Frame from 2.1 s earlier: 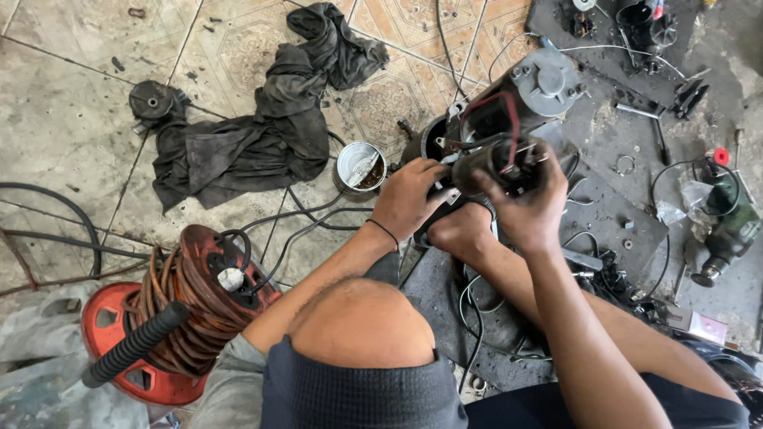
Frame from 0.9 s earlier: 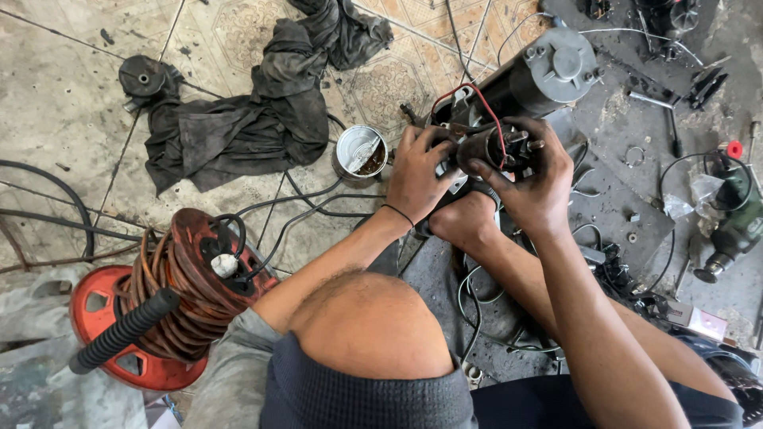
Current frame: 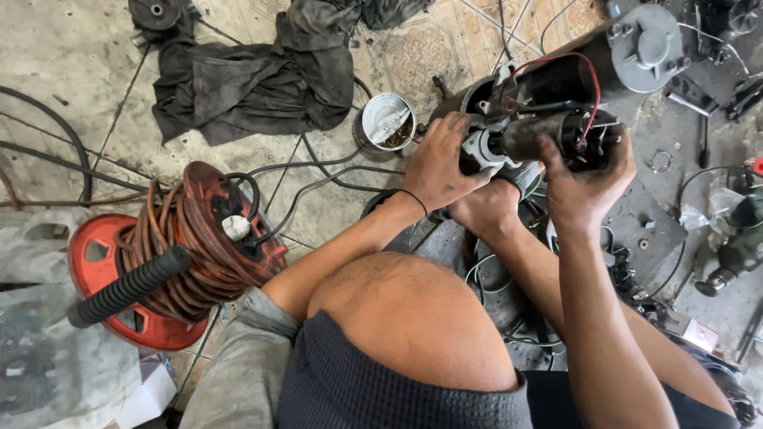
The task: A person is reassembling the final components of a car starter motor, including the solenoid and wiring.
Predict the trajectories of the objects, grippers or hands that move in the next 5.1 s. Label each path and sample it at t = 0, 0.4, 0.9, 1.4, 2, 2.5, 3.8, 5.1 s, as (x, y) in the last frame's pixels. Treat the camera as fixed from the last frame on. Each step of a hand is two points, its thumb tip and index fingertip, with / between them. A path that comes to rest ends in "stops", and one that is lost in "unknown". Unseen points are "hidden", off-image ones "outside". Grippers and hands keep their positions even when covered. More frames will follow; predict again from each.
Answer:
cylindrical metal solenoid with terminals: (551, 138) (543, 143) (539, 141) (540, 138) (539, 137) (536, 137) (531, 140) (542, 120)
left hand: (493, 171)/(475, 116) (495, 169)/(477, 116) (493, 181)/(477, 117) (497, 181)/(482, 119) (496, 162)/(496, 133) (490, 155)/(485, 124) (478, 132)/(485, 124) (543, 157)/(570, 132)
right hand: (539, 131)/(585, 128) (526, 138)/(571, 129) (531, 138)/(577, 128) (515, 132)/(560, 117) (517, 129)/(561, 117) (511, 132)/(558, 116) (497, 132)/(550, 117) (527, 120)/(547, 56)

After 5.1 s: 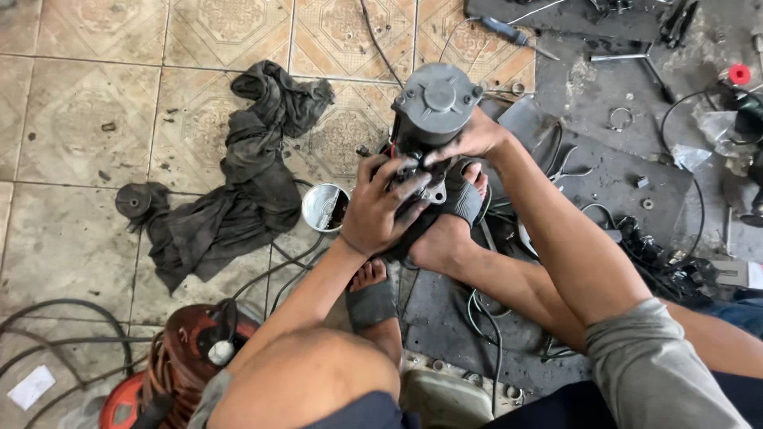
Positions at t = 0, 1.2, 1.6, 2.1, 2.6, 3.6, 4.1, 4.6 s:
starter motor with black body and grey metal housing: (432, 133) outside outside hidden outside outside outside outside
cylindrical metal solenoid with terminals: (405, 175) outside outside outside outside outside hidden hidden
right hand: (425, 163)/(416, 107) outside outside outside outside outside outside outside

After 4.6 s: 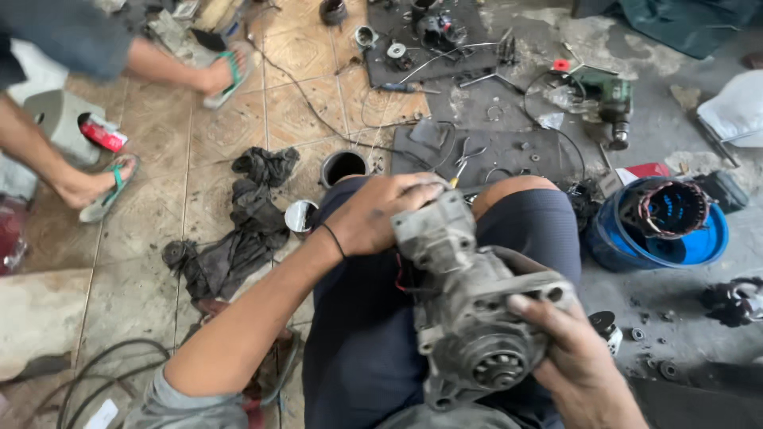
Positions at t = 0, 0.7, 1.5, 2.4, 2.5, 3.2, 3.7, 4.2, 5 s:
starter motor with black body and grey metal housing: (475, 307) (479, 318) (467, 332) (463, 323) (463, 327) (450, 316) (455, 313) (455, 306) (455, 304)
left hand: (436, 188)/(449, 196) (439, 251)/(445, 198) (434, 267)/(447, 220) (437, 269)/(445, 225) (436, 277)/(445, 225) (419, 265)/(436, 230) (425, 265)/(430, 238) (420, 266)/(416, 240) (425, 259)/(418, 234)
right hand: (513, 303)/(496, 252) (526, 314)/(497, 258) (512, 332)/(493, 241) (520, 311)/(525, 295) (520, 313)/(524, 300) (501, 301)/(513, 291) (506, 301)/(515, 292) (507, 299)/(516, 287) (502, 304)/(512, 289)

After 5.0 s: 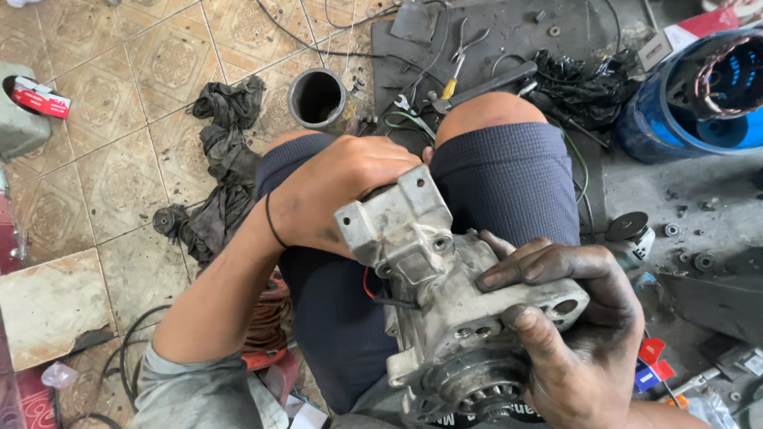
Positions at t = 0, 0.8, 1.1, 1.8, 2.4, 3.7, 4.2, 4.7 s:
starter motor with black body and grey metal housing: (455, 310) (469, 304) (473, 305) (472, 303) (465, 305) (388, 244) (366, 195) (339, 118)
left hand: (410, 252)/(401, 205) (429, 220)/(418, 184) (429, 212)/(418, 178) (418, 191)/(413, 171) (414, 198)/(420, 173) (424, 255)/(428, 253) (396, 173)/(399, 180) (361, 96)/(365, 107)
right hand: (521, 316)/(533, 281) (543, 307)/(552, 273) (538, 308)/(553, 276) (543, 310)/(550, 276) (540, 321)/(549, 291) (622, 59)/(615, 34) (426, 74)/(433, 68) (421, 66)/(414, 72)

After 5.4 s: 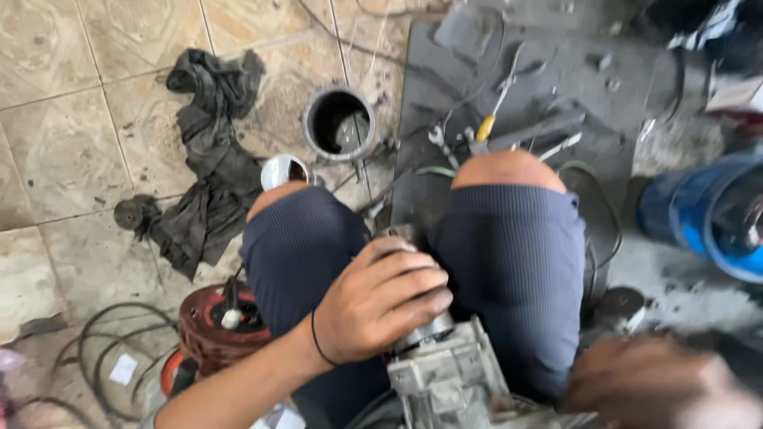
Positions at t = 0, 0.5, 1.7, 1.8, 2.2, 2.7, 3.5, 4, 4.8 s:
starter motor with black body and grey metal housing: (447, 379) (436, 411) (434, 398) (434, 397) (438, 388) (443, 396) (434, 406) (426, 421) (425, 424)
cylindrical metal solenoid with terminals: (417, 316) (418, 337) (419, 332) (419, 330) (422, 336) (427, 351) (421, 352) (414, 351) (411, 346)
left hand: (445, 301)/(443, 295) (441, 321)/(445, 314) (447, 310)/(442, 309) (452, 308)/(441, 310) (452, 317)/(445, 315) (455, 337)/(455, 328) (454, 367)/(460, 364) outside/(415, 303) outside/(435, 305)
right hand: (586, 310)/(561, 293) (530, 412)/(509, 412) (481, 427)/(480, 409) outside/(471, 416) outside/(477, 420) (478, 422)/(408, 254) (441, 428)/(379, 307) outside/(397, 282) outside/(408, 279)

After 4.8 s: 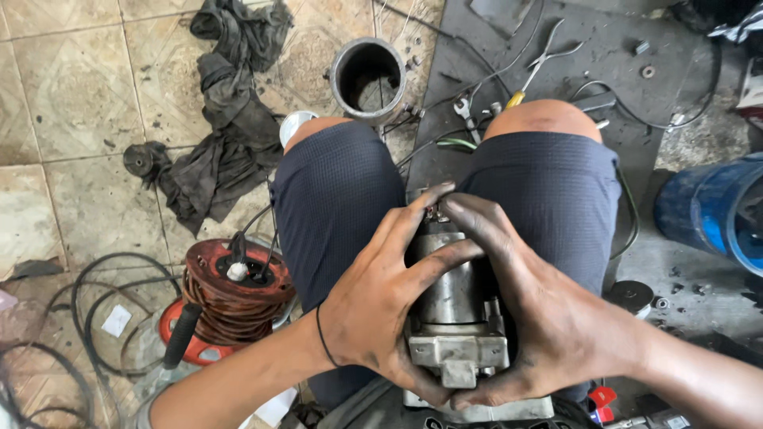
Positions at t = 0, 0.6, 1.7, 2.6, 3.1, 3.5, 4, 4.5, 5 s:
starter motor with black body and grey metal housing: (459, 357) (461, 367) (461, 385) (470, 380) (465, 385) (480, 345) (490, 279) (460, 230) (456, 217)
cylindrical metal solenoid with terminals: (448, 280) (454, 280) (463, 303) (466, 299) (470, 307) (439, 254) (437, 164) (405, 114) hidden
left hand: (457, 402)/(477, 240) (457, 414)/(483, 263) (471, 390)/(495, 294) (473, 389)/(495, 291) (477, 404)/(488, 289) (474, 348)/(455, 228) (482, 244)/(461, 160) (451, 183)/(425, 116) (456, 163)/(432, 106)
right hand: (459, 409)/(456, 206) (501, 415)/(487, 381) (502, 404)/(505, 402) (512, 416)/(501, 396) outside/(497, 364) (532, 368)/(525, 326) (552, 279)/(546, 271) (522, 217)/(518, 212) (565, 197)/(574, 169)

